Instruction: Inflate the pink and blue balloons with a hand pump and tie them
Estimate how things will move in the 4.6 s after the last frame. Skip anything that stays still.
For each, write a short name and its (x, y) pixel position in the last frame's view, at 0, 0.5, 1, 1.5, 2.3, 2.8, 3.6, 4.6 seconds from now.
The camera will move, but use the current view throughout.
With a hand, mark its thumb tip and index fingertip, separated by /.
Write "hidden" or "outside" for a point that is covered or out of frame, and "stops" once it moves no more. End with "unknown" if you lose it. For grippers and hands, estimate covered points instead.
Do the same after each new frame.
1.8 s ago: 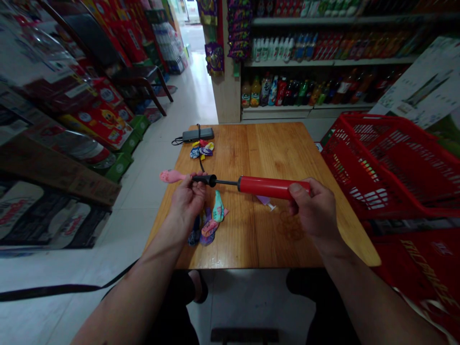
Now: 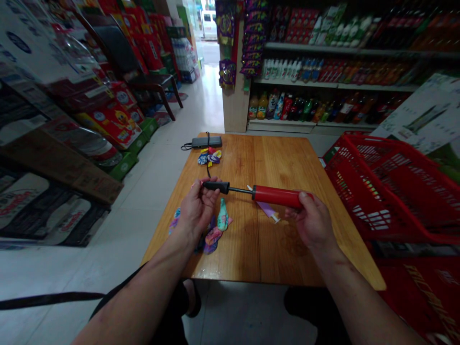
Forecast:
red hand pump with black nozzle: (267, 195) (268, 195) (263, 198) (258, 200) (256, 200) (257, 205) (284, 182) (229, 204)
pink balloon: (183, 185) (188, 182) (210, 190) (209, 192) (209, 192) (218, 199) (212, 187) (199, 189)
small purple hand pump: (266, 208) (266, 208) (266, 208) (266, 208) (266, 208) (266, 208) (266, 208) (253, 196)
left hand: (200, 181)/(207, 180) (195, 179)/(200, 178) (222, 196)/(216, 191) (219, 190)/(217, 191) (221, 190)/(219, 192) (233, 199)/(229, 202) (221, 191)/(221, 185) (200, 187)/(201, 188)
right hand: (300, 192)/(295, 195) (300, 192)/(297, 199) (292, 197)/(286, 201) (284, 201)/(281, 204) (282, 202)/(279, 206) (278, 204)/(276, 208) (290, 191)/(293, 191) (243, 207)/(249, 202)

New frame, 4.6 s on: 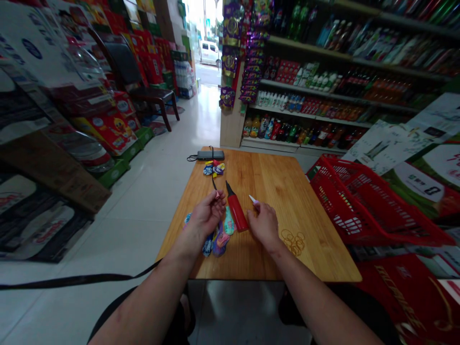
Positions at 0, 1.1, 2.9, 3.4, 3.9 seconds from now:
red hand pump with black nozzle: (236, 210) (236, 210) (458, 213) outside outside
pink balloon: (217, 195) (226, 202) (239, 202) (242, 214) (245, 229)
small purple hand pump: (256, 203) (247, 224) outside outside (459, 336)
left hand: (217, 193)/(220, 193) (226, 199)/(230, 199) (238, 204)/(241, 202) unknown
right hand: (250, 212)/(254, 208) (250, 232)/(249, 226) (442, 230)/outside outside (447, 342)/(448, 340)

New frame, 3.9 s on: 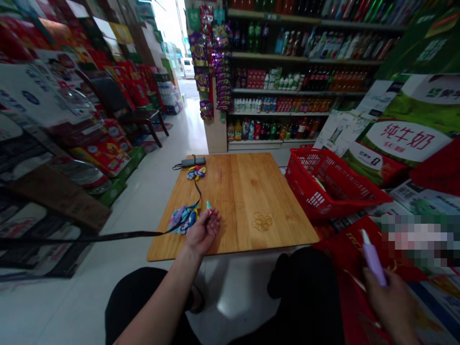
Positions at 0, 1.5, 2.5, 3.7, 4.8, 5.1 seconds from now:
pink balloon: (211, 212) (205, 233) (198, 204) (196, 189) (191, 193) (196, 193)
small purple hand pump: (374, 263) (227, 257) (224, 212) (225, 196) (218, 194) (225, 199)
left hand: (209, 212)/(212, 210) (212, 232)/(217, 232) (209, 206)/(211, 203) (213, 194)/(213, 190) (204, 191)/(207, 189) (212, 193)/(215, 190)
right hand: (364, 268)/(372, 269) (231, 254)/(226, 261) (240, 213)/(240, 213) (239, 199)/(239, 198) (245, 196)/(245, 194) (240, 200)/(240, 198)

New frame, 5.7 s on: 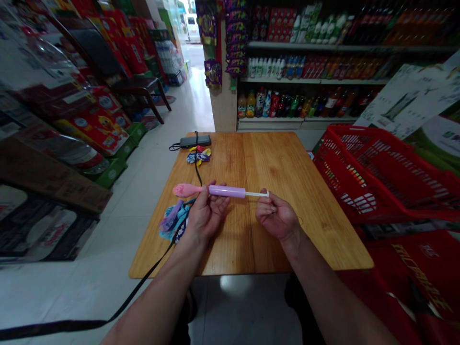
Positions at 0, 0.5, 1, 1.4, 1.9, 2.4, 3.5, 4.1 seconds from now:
pink balloon: (184, 190) (195, 194) (191, 195) (183, 190) (174, 188) (178, 191) (175, 191) (182, 192)
small purple hand pump: (227, 192) (236, 196) (236, 197) (230, 193) (219, 189) (221, 189) (220, 190) (227, 193)
left hand: (207, 187)/(214, 183) (220, 192)/(226, 187) (220, 193)/(224, 188) (210, 189)/(215, 185) (203, 187)/(209, 183) (204, 186)/(211, 183) (203, 187)/(209, 185) (208, 190)/(214, 187)
right hand: (265, 194)/(266, 190) (259, 199)/(259, 194) (257, 200)/(257, 196) (263, 196)/(263, 192) (268, 194)/(267, 188) (270, 193)/(269, 188) (268, 193)/(268, 189) (264, 196)/(264, 192)

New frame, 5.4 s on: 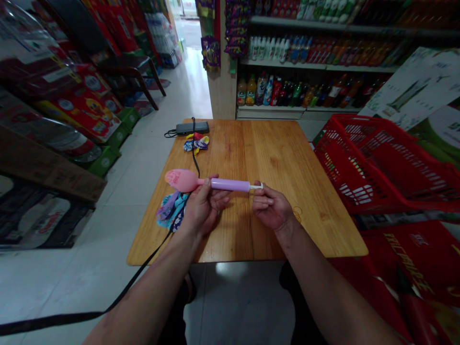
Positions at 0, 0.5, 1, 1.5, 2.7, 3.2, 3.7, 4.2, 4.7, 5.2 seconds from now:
pink balloon: (182, 179) (183, 179) (181, 180) (182, 179) (170, 179) (175, 179) (177, 179) (183, 180) stops
small purple hand pump: (231, 185) (232, 186) (231, 186) (230, 186) (218, 179) (222, 180) (224, 181) (229, 182) (230, 184) (233, 185)
left hand: (211, 180)/(216, 177) (211, 180)/(217, 177) (210, 181)/(216, 177) (209, 180)/(215, 177) (200, 177)/(206, 174) (203, 176)/(209, 173) (204, 175)/(210, 172) (209, 177)/(215, 175) (210, 179)/(216, 176) (213, 179)/(219, 176)
right hand: (261, 187)/(260, 183) (261, 188)/(259, 185) (260, 188)/(258, 184) (260, 189)/(258, 185) (269, 184)/(269, 180) (268, 182)/(267, 179) (268, 180)/(265, 178) (268, 180)/(262, 180) (263, 183)/(261, 182) (264, 184)/(261, 182)

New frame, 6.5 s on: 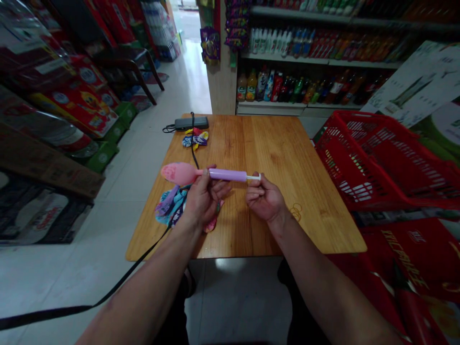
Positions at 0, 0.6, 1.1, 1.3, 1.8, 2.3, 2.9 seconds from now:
pink balloon: (180, 173) (183, 173) (184, 171) (174, 169) (171, 168) (173, 167) (183, 172)
left hand: (207, 169)/(213, 166) (216, 172)/(221, 170) (216, 173)/(221, 170) (203, 168)/(210, 166) (202, 167)/(208, 165) (202, 168)/(208, 166) (210, 171)/(215, 168)
right hand: (260, 175)/(258, 174) (256, 179)/(254, 177) (257, 179)/(256, 177) (266, 175)/(265, 172) (269, 175)/(268, 171) (268, 175)/(267, 171) (264, 178)/(263, 174)

